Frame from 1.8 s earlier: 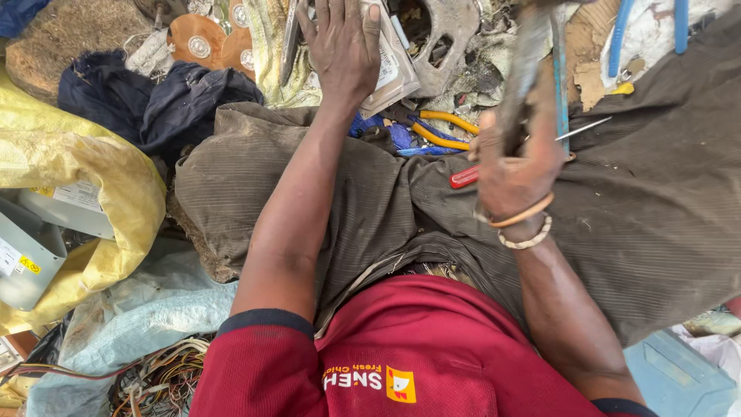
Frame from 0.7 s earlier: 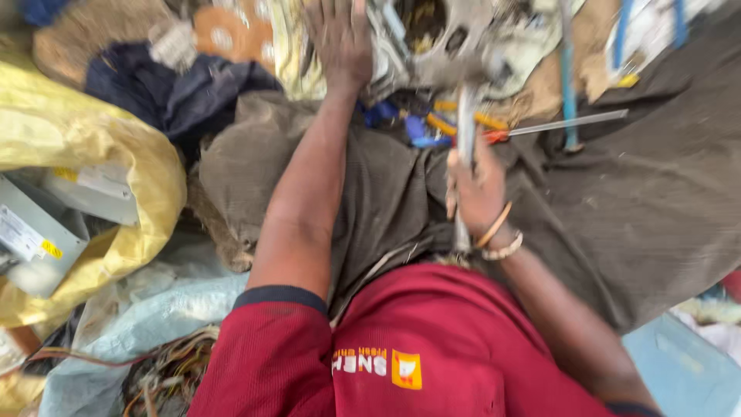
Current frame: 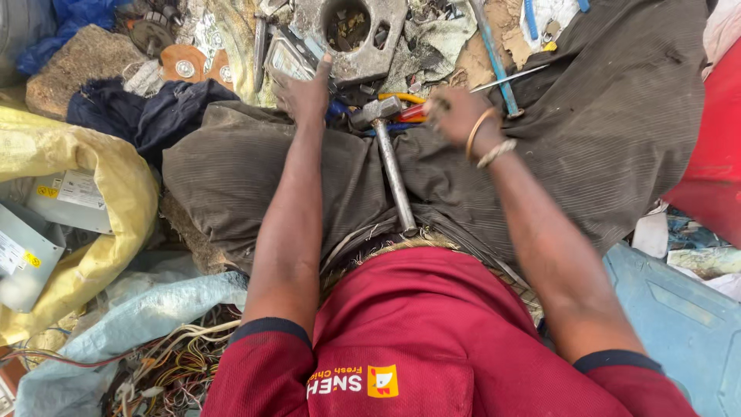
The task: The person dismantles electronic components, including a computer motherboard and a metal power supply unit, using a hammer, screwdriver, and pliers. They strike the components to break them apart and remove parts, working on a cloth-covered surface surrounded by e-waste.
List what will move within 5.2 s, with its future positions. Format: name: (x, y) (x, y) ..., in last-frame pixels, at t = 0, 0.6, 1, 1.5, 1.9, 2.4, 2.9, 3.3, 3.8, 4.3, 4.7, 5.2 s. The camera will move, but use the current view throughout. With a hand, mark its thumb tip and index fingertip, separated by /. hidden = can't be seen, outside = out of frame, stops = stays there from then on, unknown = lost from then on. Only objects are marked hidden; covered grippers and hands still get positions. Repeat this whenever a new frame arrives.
perforated metal drive unit: (289, 60) (296, 47) (347, 32) (352, 46) (356, 24) (361, 21) (362, 20) (360, 16) (362, 16) (364, 14) (363, 16) (341, 68)
small blue-handled screwdriver: hidden hidden outside outside (460, 14) (387, 14) (398, 8) (387, 19) (405, 42) hidden hidden hidden
left hand: (331, 55)/(264, 67) (334, 54)/(264, 36) (378, 72)/(333, 10) (354, 106)/(347, 30) (358, 53)/(344, 15) (333, 8)/(347, 17) outside/(352, 11) outside/(345, 11) outside/(340, 14) outside/(336, 4) outside/(332, 10) unknown
right hand: (428, 113)/(432, 110) (425, 96)/(438, 84) outside outside (456, 16)/(462, 3) (397, 23)/(401, 7) (403, 20)/outside (390, 27)/(389, 12) (402, 46)/(398, 29) (366, 60)/(376, 51) (374, 66)/(372, 53) (350, 116)/(339, 86)

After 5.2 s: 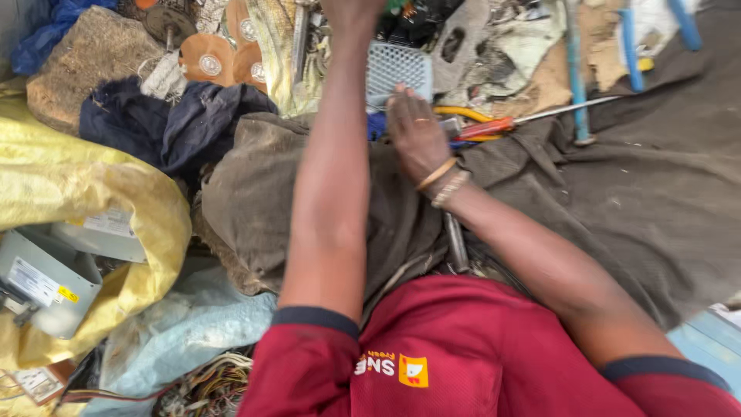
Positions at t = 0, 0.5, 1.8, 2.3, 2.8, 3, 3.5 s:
steel-handled hammer: (454, 232) (454, 232) (466, 94) (463, 104) (494, 159) (467, 175) (452, 175)
perforated metal drive unit: (398, 70) hidden (430, 45) (431, 38) (401, 24) (379, 24) (381, 38)
right hand: (402, 126)/(394, 92) (506, 120)/(519, 88) (468, 110)/(491, 65) (465, 122)/(462, 117) (502, 174)/(482, 159) (474, 171)/(458, 165) (449, 185)/(462, 160)

